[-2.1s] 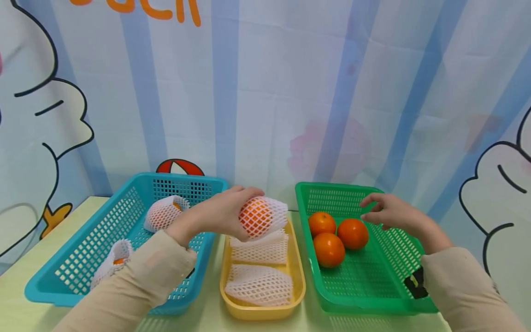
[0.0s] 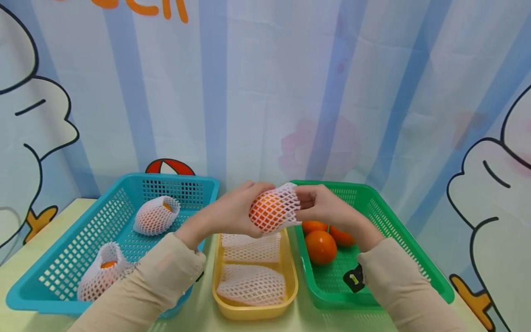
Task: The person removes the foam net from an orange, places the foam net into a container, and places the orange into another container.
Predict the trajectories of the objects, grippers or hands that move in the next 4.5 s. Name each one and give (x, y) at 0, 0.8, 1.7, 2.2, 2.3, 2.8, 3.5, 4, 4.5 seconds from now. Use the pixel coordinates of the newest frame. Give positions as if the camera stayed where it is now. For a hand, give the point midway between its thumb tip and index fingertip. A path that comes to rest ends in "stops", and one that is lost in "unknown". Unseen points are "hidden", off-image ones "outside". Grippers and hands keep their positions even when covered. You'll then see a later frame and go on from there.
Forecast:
orange: (267, 212) (279, 202) (278, 203) (287, 198) (290, 197) (308, 199) (330, 204) (349, 222) (357, 242)
white foam net: (275, 208) (282, 201) (275, 202) (273, 199) (274, 200) (271, 214) (258, 249) (254, 247) (253, 248)
left hand: (270, 206) (278, 197) (268, 199) (262, 197) (262, 198) (257, 217) (249, 235) (238, 234) (243, 226)
right hand: (283, 204) (281, 199) (277, 200) (287, 193) (289, 192) (300, 195) (322, 199) (338, 214) (341, 231)

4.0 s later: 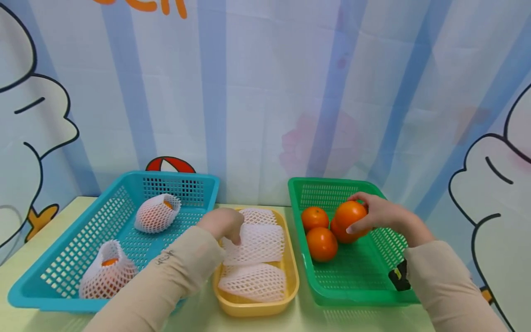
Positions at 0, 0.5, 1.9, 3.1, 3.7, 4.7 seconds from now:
orange: (350, 219) (358, 239) (350, 237) stops
left hand: (239, 232) (244, 223) (209, 218) (153, 225) (118, 243) (114, 268)
right hand: (339, 211) (342, 228) (337, 225) (390, 224) (395, 233) (402, 238)

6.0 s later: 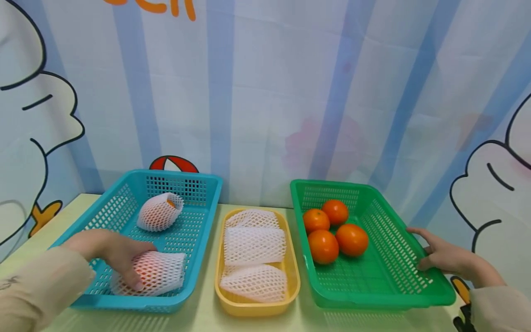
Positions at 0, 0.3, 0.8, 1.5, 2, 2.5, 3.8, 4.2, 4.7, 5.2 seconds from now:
orange: (144, 274) (152, 273) (153, 272) (148, 268) (150, 252) (150, 241) (168, 226) (172, 222) (181, 219) (191, 214)
white foam net: (154, 274) (160, 275) (160, 274) (157, 271) (159, 255) (161, 244) (180, 230) (184, 226) (191, 223) (202, 217)
left hand: (159, 261) (167, 259) (169, 260) (163, 258) (167, 244) (168, 234) (182, 221) (187, 218) (195, 215) (203, 210)
right hand: (403, 242) (403, 242) (403, 241) (402, 241) (403, 241) (403, 241) (402, 232) (401, 228) (398, 222) (395, 218)

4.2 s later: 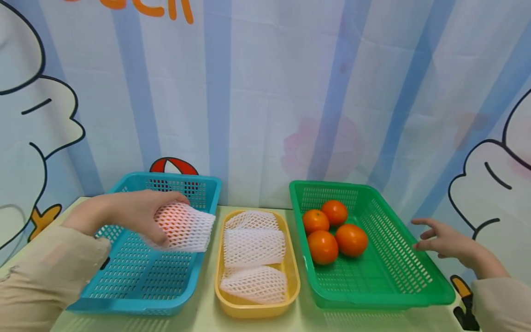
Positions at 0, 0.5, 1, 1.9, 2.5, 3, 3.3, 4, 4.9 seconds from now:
orange: (172, 224) (180, 221) (190, 215) (206, 213) (216, 212) (223, 212) (228, 212) (236, 212) (252, 212)
white foam net: (183, 228) (191, 225) (201, 219) (216, 216) (226, 215) (233, 214) (239, 214) (248, 214) (263, 213)
left hand: (186, 220) (194, 217) (202, 211) (215, 208) (223, 207) (231, 207) (235, 207) (244, 207) (257, 205)
right hand: (400, 227) (397, 221) (394, 218) (377, 210) (369, 207) (363, 205) (359, 204) (348, 202) (332, 201)

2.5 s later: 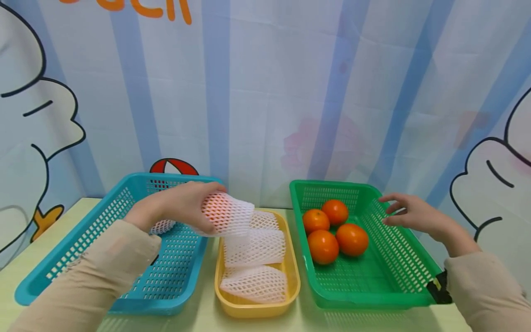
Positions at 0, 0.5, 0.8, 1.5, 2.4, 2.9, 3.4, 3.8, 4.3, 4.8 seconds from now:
orange: (216, 212) (223, 212) (228, 212) (236, 212) (252, 212) (256, 210) (259, 210) (262, 211) stops
white foam net: (227, 215) (233, 215) (239, 214) (248, 214) (263, 213) (267, 213) (270, 213) (273, 212) (274, 213) (276, 209)
left hand: (224, 207) (231, 207) (235, 207) (244, 207) (257, 205) (260, 205) unknown
right hand: (369, 207) (364, 204) (359, 203) (349, 201) (332, 200) (321, 200) (313, 202) (303, 208) (291, 207) (284, 203)

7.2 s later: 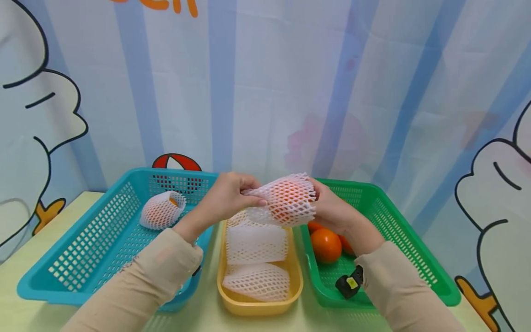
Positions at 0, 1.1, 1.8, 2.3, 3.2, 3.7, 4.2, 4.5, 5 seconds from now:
orange: (290, 199) (320, 193) (338, 198) (355, 207) (384, 235) (378, 251) (377, 253) (382, 259) (383, 261)
white foam net: (281, 200) (265, 214) (260, 241) (260, 230) (260, 223) stops
left hand: (265, 199) (249, 209) (250, 227) (250, 214) (247, 205) (247, 206) (247, 206) (244, 205) (241, 204)
right hand: (287, 190) (315, 183) (330, 187) (344, 197) (363, 224) (358, 236) (355, 239) (356, 238) (357, 233)

